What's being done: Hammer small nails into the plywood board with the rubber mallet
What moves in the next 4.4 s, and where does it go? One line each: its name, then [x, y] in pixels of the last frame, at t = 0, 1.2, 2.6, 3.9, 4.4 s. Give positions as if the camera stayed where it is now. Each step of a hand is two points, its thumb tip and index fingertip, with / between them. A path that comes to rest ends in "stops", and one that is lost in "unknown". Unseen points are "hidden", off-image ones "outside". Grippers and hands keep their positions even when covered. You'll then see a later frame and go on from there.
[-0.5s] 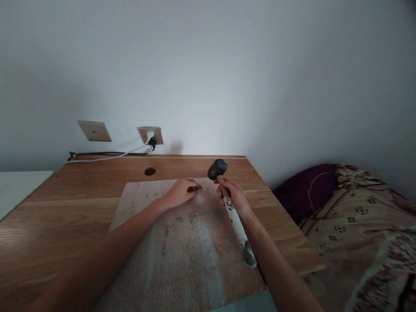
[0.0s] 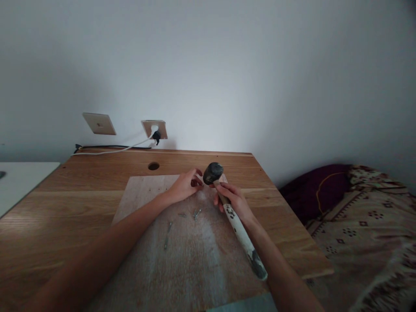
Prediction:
rubber mallet with white handle: [232, 216] [227, 218] [229, 215] [220, 216] [222, 212]
left hand: [200, 187]/[203, 177] [198, 187]/[204, 177] [191, 189]/[194, 188] [189, 197]/[190, 192] [183, 203]/[184, 205]
right hand: [215, 185]/[211, 190] [212, 190]/[210, 196] [214, 187]/[209, 189] [206, 190]/[201, 194] [211, 185]/[205, 185]

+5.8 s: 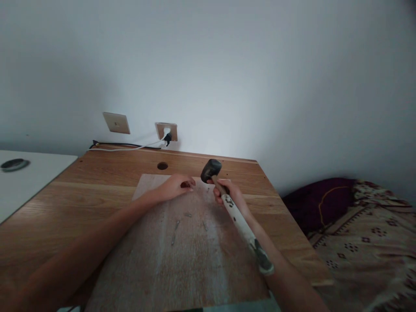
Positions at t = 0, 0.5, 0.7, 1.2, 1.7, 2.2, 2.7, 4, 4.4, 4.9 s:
rubber mallet with white handle: [233, 210] [221, 216] [218, 218] [217, 218] [217, 218] [223, 211] [222, 210] [198, 221] [197, 223] [208, 215]
small metal nail: [205, 225] [205, 225] [205, 225] [205, 225] [205, 225] [195, 203] [187, 186] [182, 185] [180, 186] hidden
small metal nail: [188, 214] [188, 214] [188, 214] [188, 214] [188, 214] [188, 214] [188, 214] [188, 214] [188, 214] [186, 197]
left hand: [192, 190]/[194, 190] [191, 190]/[195, 181] [193, 191]/[194, 183] [192, 190]/[194, 183] [191, 190]/[193, 180] [213, 233]/[210, 236] [180, 190]/[184, 191] [181, 190]/[187, 178] [181, 190]/[186, 180] [182, 208]/[185, 200]
right hand: [216, 180]/[206, 184] [205, 188]/[202, 194] [201, 192]/[202, 200] [200, 193]/[197, 198] [202, 192]/[198, 197] [215, 183]/[209, 182] [215, 182]/[208, 182] [188, 190]/[185, 192] [184, 193]/[182, 196] [201, 183]/[198, 184]

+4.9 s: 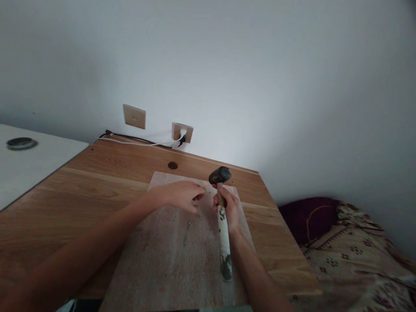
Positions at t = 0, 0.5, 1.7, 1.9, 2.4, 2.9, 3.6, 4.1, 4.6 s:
rubber mallet with white handle: [222, 218] [220, 219] [206, 225] [206, 225] [217, 218] [213, 221] [202, 223] [197, 224] [209, 216]
small metal nail: [197, 199] [197, 183] [184, 187] [184, 187] hidden hidden hidden hidden hidden
small metal nail: [188, 224] [188, 224] [188, 224] [188, 224] [188, 202] [187, 183] [179, 185] [178, 185] hidden
left hand: [195, 209]/[198, 202] [191, 193]/[195, 196] [184, 189]/[191, 182] [186, 190]/[191, 182] [189, 222]/[189, 215] [181, 190]/[184, 193] [179, 189]/[184, 183] [178, 188]/[184, 181] [188, 256]/[186, 259]
right hand: [219, 188]/[212, 188] [217, 188]/[210, 190] [196, 196]/[193, 201] [196, 195]/[193, 201] [212, 189]/[205, 189] [206, 191]/[200, 193] [195, 194]/[189, 197] [190, 197]/[188, 204] [203, 189]/[198, 190]

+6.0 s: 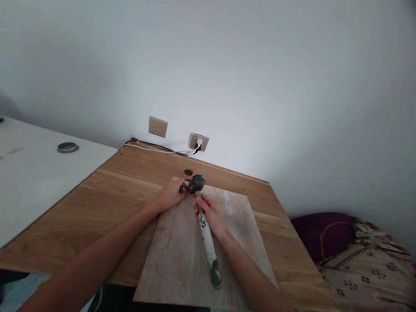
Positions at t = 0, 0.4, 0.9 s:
rubber mallet with white handle: [204, 225] [217, 246] [211, 231]
right hand: [195, 196]/[192, 200] [226, 215]/[218, 213] [241, 267]/[236, 255]

